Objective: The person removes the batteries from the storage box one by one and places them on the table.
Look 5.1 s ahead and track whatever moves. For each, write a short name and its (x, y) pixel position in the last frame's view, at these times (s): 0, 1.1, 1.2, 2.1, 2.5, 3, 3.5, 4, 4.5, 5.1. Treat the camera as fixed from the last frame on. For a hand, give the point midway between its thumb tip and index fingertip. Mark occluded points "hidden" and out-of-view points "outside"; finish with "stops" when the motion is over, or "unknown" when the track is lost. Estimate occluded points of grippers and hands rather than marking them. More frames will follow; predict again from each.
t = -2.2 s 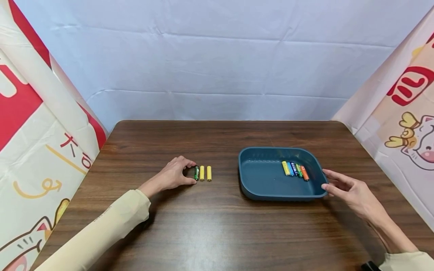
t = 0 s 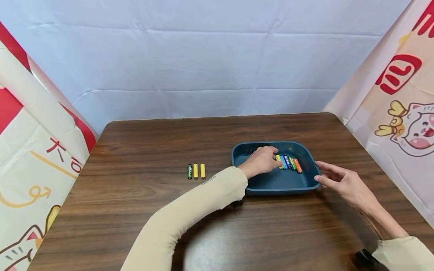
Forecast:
yellow battery: (279, 160) (280, 162) (280, 161) (270, 152) (251, 144) (214, 142) (188, 154) (182, 166) (182, 171) (182, 172)
left hand: (285, 157) (285, 163) (285, 163) (275, 153) (257, 148) (221, 145) (195, 157) (187, 167) (188, 172) (188, 172)

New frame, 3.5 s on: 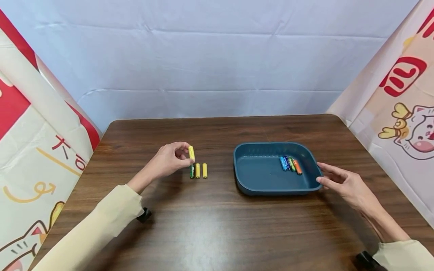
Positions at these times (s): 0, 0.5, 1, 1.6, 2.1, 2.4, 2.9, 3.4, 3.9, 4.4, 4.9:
yellow battery: (191, 154) (185, 165) (184, 170) (185, 171) (185, 171) stops
left hand: (198, 156) (190, 167) (190, 171) (190, 172) (191, 171) (191, 170) (191, 170) (199, 156) (234, 142) (265, 141) (286, 149)

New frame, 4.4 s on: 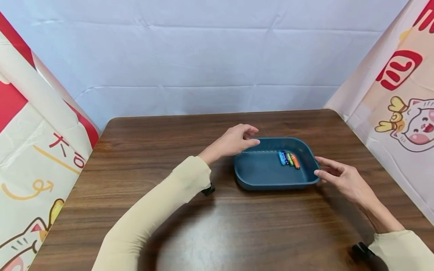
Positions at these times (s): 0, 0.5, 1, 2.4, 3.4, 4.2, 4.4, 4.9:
light blue battery: (281, 158) (281, 158) (281, 158) (284, 156) (278, 145) (221, 143) (207, 146) (176, 156)
left hand: (263, 137) (284, 144) (290, 152) (288, 161) (282, 154) (228, 147) (213, 150) (183, 160)

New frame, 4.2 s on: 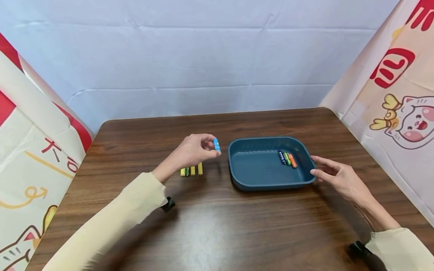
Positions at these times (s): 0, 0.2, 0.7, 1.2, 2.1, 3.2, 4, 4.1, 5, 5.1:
light blue battery: (217, 145) (203, 149) (172, 160) (174, 167) (176, 169) stops
left hand: (224, 150) (209, 153) (179, 163) (180, 168) (181, 170) (182, 169) (192, 154) (199, 151) (270, 145) (276, 147)

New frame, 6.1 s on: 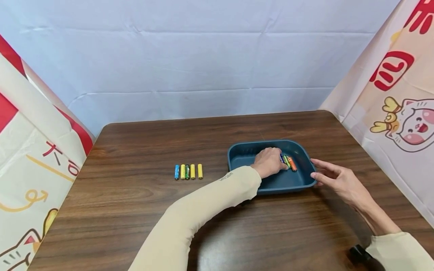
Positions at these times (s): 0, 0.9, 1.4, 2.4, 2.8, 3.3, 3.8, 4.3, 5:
dark blue battery: (282, 160) (283, 161) (285, 155) (220, 147) (184, 154) (169, 169) (168, 172) (169, 173) (172, 172)
left hand: (289, 162) (290, 164) (292, 157) (228, 148) (193, 155) (176, 169) stops

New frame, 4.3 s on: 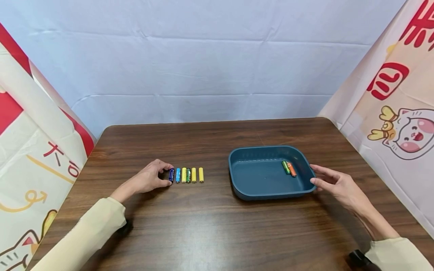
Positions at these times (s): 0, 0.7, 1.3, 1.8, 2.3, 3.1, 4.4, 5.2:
left hand: (177, 175) (178, 174) (183, 162) (222, 151) (278, 154) (291, 161) (293, 168) (296, 168)

